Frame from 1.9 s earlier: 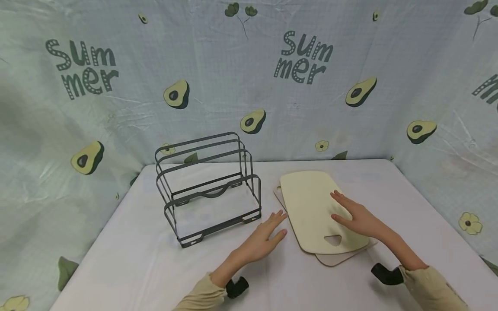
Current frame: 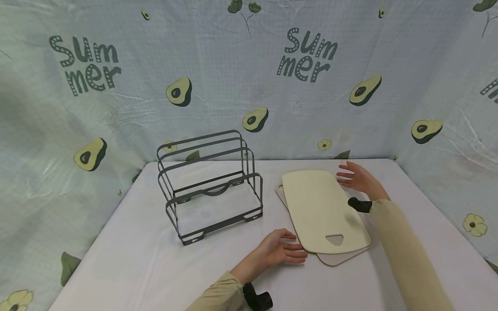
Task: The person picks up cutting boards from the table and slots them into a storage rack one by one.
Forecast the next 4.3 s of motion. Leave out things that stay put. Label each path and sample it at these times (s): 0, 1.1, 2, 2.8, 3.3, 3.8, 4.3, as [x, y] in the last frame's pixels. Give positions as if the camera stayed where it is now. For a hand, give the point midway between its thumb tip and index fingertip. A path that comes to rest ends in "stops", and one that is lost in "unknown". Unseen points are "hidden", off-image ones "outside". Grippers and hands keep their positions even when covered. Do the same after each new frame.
cream cutting board with triangular hole: [323, 208] [317, 214] [309, 217] [310, 222] [313, 216] [314, 198] [304, 175]
left hand: [292, 237] [273, 229] [251, 219] [253, 225] [255, 220] [255, 204] [235, 192]
right hand: [339, 164] [348, 173] [349, 187] [353, 191] [360, 182] [368, 171] [368, 161]

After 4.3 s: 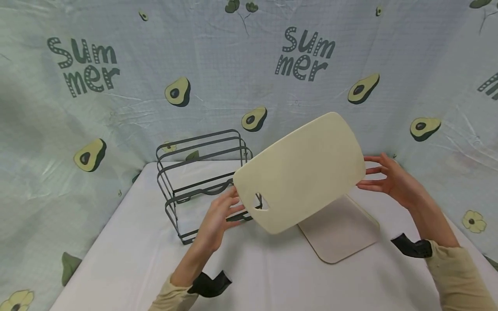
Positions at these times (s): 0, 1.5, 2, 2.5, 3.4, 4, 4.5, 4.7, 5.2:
cream cutting board with triangular hole: [302, 173] [210, 156] [194, 144] [194, 152] [205, 170] [207, 178] [209, 184] stops
left hand: [234, 190] [117, 171] [92, 160] [103, 165] [129, 174] [137, 186] [141, 188] stops
right hand: [367, 158] [288, 152] [274, 148] [267, 154] [266, 169] [264, 176] [264, 183] stops

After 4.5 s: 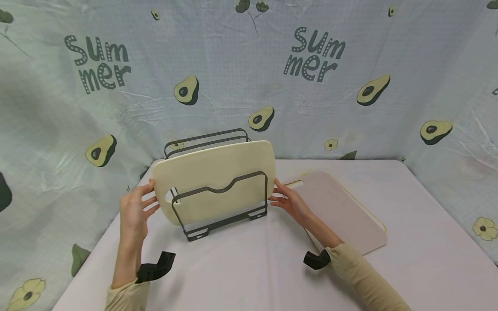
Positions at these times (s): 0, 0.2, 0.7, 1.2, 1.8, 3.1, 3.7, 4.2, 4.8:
cream cutting board with triangular hole: [216, 182] [217, 182] [217, 182] [216, 183] [217, 182] [217, 182] [215, 167] [208, 123] [202, 96]
left hand: [149, 185] [149, 185] [149, 185] [150, 185] [149, 185] [147, 185] [142, 166] [128, 114] [131, 75]
right hand: [271, 183] [271, 182] [273, 182] [273, 182] [274, 183] [275, 180] [275, 164] [277, 129] [269, 103]

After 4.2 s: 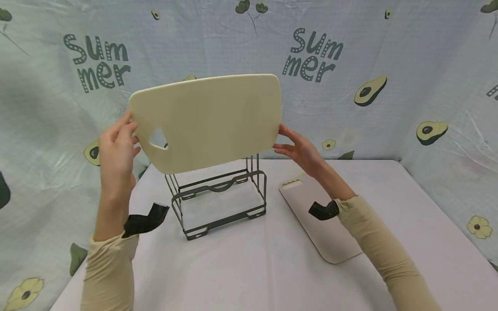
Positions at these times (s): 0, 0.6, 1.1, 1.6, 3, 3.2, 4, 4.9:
cream cutting board with triangular hole: [209, 122] [203, 95] [203, 107] [205, 129] [207, 161] stops
left hand: [129, 113] [133, 74] [139, 93] [142, 120] [148, 160] [147, 161] [133, 170] [179, 180]
right hand: [277, 128] [268, 103] [262, 113] [259, 132] [253, 159] [254, 159] [278, 175] [325, 199]

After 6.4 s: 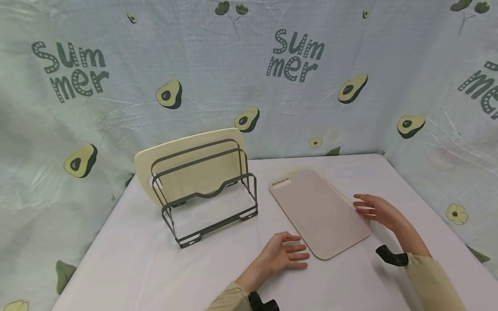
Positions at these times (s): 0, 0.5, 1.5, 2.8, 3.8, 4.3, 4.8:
pink cutting board with slot handle: [319, 209] [319, 209] [309, 223] [301, 233] [297, 235] [300, 224] [294, 207]
left hand: [295, 238] [298, 239] [272, 240] [240, 230] [235, 231] [239, 220] [229, 209]
right hand: [353, 195] [336, 185] [336, 201] [345, 211] [343, 214] [351, 209] [347, 197]

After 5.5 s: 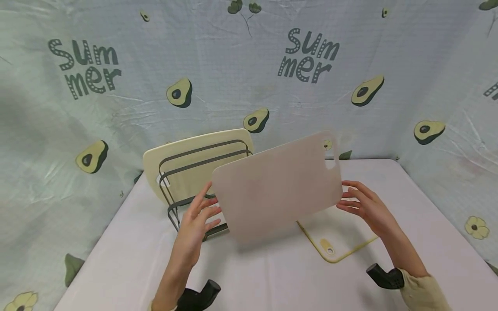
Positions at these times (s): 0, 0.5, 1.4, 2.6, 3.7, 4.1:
pink cutting board with slot handle: [279, 188] [250, 166] [190, 116] [198, 144] [203, 161] [203, 168]
left hand: [209, 192] [171, 182] [91, 146] [118, 168] [133, 176] [135, 182]
right hand: [339, 187] [317, 170] [269, 134] [261, 151] [260, 167] [258, 173]

